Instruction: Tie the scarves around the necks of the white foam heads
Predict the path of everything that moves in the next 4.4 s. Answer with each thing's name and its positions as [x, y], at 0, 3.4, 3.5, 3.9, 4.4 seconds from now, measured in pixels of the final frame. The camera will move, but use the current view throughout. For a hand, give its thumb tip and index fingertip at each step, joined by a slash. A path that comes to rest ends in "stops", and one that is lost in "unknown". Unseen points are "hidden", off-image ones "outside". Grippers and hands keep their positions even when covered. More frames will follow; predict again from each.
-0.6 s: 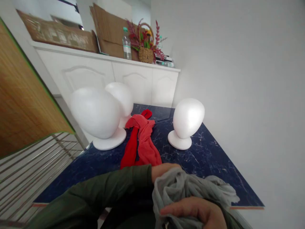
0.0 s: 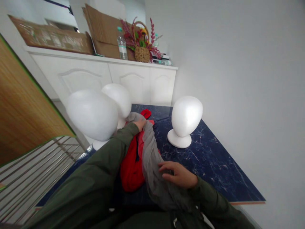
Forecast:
gray scarf: [152, 162] [151, 168] [151, 168] [148, 162] [148, 167]
white foam head: [186, 119] [181, 128] [177, 129] [183, 130] [182, 129]
left hand: [144, 125]/[147, 121] [168, 149]/[167, 131] [160, 145]/[158, 130] [148, 135]/[148, 135] [158, 145]/[158, 137]

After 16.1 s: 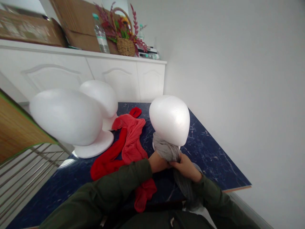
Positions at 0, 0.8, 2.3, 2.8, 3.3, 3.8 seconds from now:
gray scarf: [171, 153] [173, 158] [172, 158] [173, 156] [166, 157] [164, 163]
white foam head: [170, 122] [170, 122] [170, 122] [163, 120] [163, 122] [158, 125]
left hand: [176, 159]/[177, 150] [171, 155]/[173, 149] [164, 150]/[166, 149] [156, 155]/[161, 150] [152, 150]/[157, 152] [152, 166]/[158, 161]
right hand: [171, 163]/[168, 154] [179, 151]/[172, 149] [180, 153]/[178, 151] [185, 148]/[181, 144] [180, 142]/[177, 140] [174, 141]/[171, 139]

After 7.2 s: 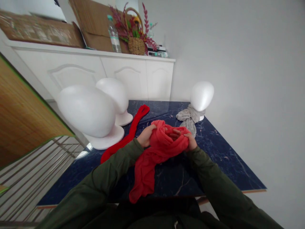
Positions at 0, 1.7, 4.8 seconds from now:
coral pink scarf: [162, 145] hidden [159, 158]
white foam head: [90, 115] [132, 106] [168, 123]
left hand: [161, 130]/[168, 130] [145, 140]/[140, 126] unknown

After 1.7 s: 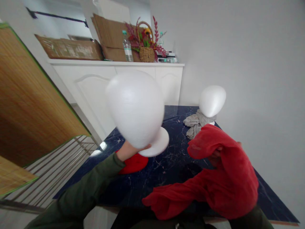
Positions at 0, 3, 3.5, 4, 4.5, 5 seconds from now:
coral pink scarf: hidden [163, 166] [161, 172] [164, 165] [167, 166] [172, 173]
white foam head: [137, 113] [170, 132] [170, 132] [170, 132] [170, 132] [182, 133]

